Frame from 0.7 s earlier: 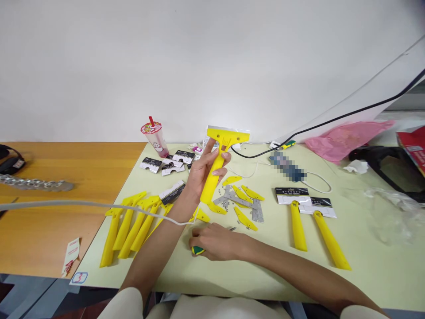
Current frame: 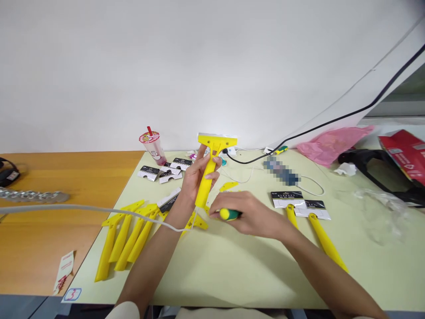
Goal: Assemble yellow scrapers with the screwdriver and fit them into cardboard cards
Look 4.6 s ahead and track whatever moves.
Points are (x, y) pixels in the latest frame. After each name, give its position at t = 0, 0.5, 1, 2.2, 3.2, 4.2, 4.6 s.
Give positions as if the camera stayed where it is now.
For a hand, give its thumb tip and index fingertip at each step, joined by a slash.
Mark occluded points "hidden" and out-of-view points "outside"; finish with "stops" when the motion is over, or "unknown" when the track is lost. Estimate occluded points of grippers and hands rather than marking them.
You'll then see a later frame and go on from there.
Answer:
yellow scraper with metal blade: (210, 167) (211, 169) (218, 173) (222, 179) (222, 181) (200, 198) (196, 198)
green and yellow screwdriver: (229, 214) (289, 151) (269, 157) (257, 160) (257, 158) (249, 189) (253, 228)
left hand: (211, 155)/(206, 139) (213, 156)/(207, 141) (223, 160)/(218, 149) (233, 168)/(228, 159) (235, 169)/(229, 160) (201, 185)/(197, 178) (196, 185)/(192, 178)
right hand: (220, 214)/(211, 219) (259, 143)/(262, 143) (245, 152)/(246, 151) (237, 157)/(238, 159) (234, 156)/(239, 160) (234, 195)/(237, 195) (245, 236)/(244, 232)

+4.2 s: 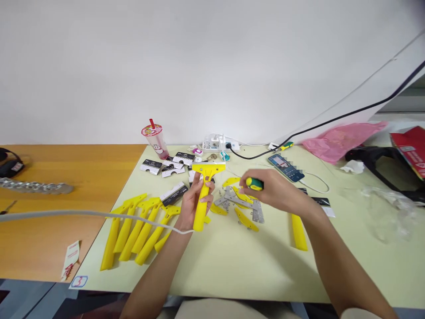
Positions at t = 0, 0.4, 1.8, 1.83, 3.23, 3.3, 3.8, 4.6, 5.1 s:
green and yellow screwdriver: (254, 184) (256, 223) (262, 226) (262, 226) (269, 156) (270, 156) (260, 168) (241, 179) (242, 177)
left hand: (205, 180)/(200, 173) (199, 180)/(195, 172) (203, 181)/(197, 173) (203, 181)/(197, 173) (201, 181)/(196, 173) (201, 182)/(196, 174) (205, 184)/(198, 175) (209, 186)/(205, 177) (212, 187)/(208, 177)
right hand: (239, 190)/(241, 191) (248, 231)/(247, 227) (255, 228)/(255, 231) (256, 228)/(255, 231) (249, 142)/(250, 144) (251, 145)/(251, 147) (237, 170)/(239, 168) (229, 178)/(227, 180) (228, 179)/(228, 181)

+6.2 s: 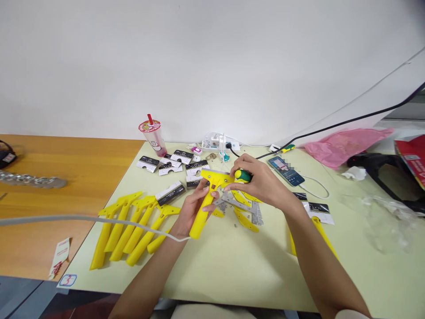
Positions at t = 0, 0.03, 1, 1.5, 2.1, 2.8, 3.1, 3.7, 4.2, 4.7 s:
green and yellow screwdriver: (242, 176) (242, 175) (271, 151) (252, 159) (244, 163) (249, 167) (246, 168) stops
left hand: (210, 189)/(206, 179) (209, 188)/(206, 177) (216, 190)/(214, 180) stops
right hand: (223, 185)/(232, 179) (224, 184)/(232, 176) (267, 159)/(285, 137) (247, 170)/(259, 150) (238, 176)/(246, 156) (232, 174)/(240, 160) (236, 175)/(231, 156) (235, 178)/(229, 155) (232, 178)/(232, 152) (235, 176)/(231, 152)

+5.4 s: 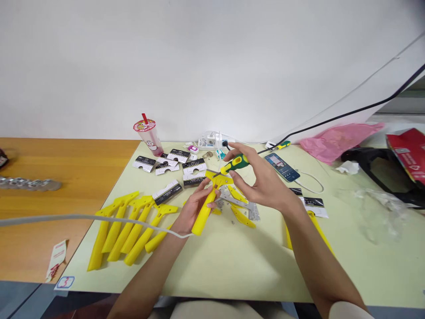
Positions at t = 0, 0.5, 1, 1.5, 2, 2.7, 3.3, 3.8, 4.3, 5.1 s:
right hand: (231, 173)/(226, 144) (229, 172)/(225, 150) (229, 173)/(223, 150) (230, 173)/(225, 150) (232, 174)/(228, 144) (231, 173)/(225, 154) (231, 173)/(225, 154) (230, 173)/(226, 150) (232, 173)/(226, 152) (231, 173)/(226, 154)

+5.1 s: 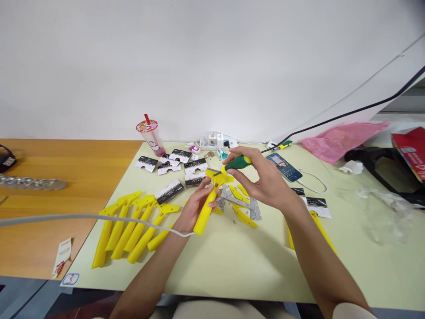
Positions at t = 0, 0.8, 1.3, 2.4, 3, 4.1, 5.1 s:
left hand: (214, 186)/(210, 178) (214, 186)/(210, 178) (215, 186)/(210, 179) (215, 186)/(210, 178) (215, 187)/(211, 179) (216, 187)/(211, 179) (204, 182)/(199, 175)
right hand: (232, 172)/(228, 154) (229, 174)/(224, 155) (231, 175)/(224, 153) (232, 174)/(223, 158) (228, 178)/(227, 165) (228, 178)/(228, 164) (234, 170)/(238, 154)

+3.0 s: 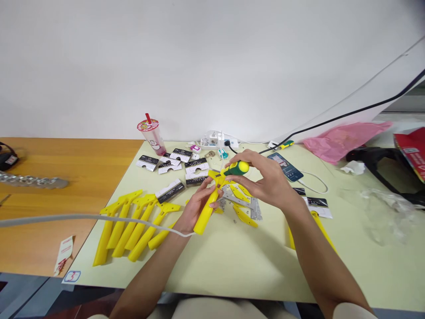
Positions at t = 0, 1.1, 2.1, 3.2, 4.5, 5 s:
green and yellow screwdriver: (236, 169) (235, 169) (244, 161) stops
left hand: (216, 187)/(211, 178) (217, 186)/(212, 179) (205, 181)/(200, 174) (207, 182)/(201, 175) stops
right hand: (229, 178)/(228, 165) (229, 177)/(229, 164) (235, 169)/(239, 153) (231, 175)/(250, 156) (232, 169)/(240, 158) (234, 170)/(235, 157)

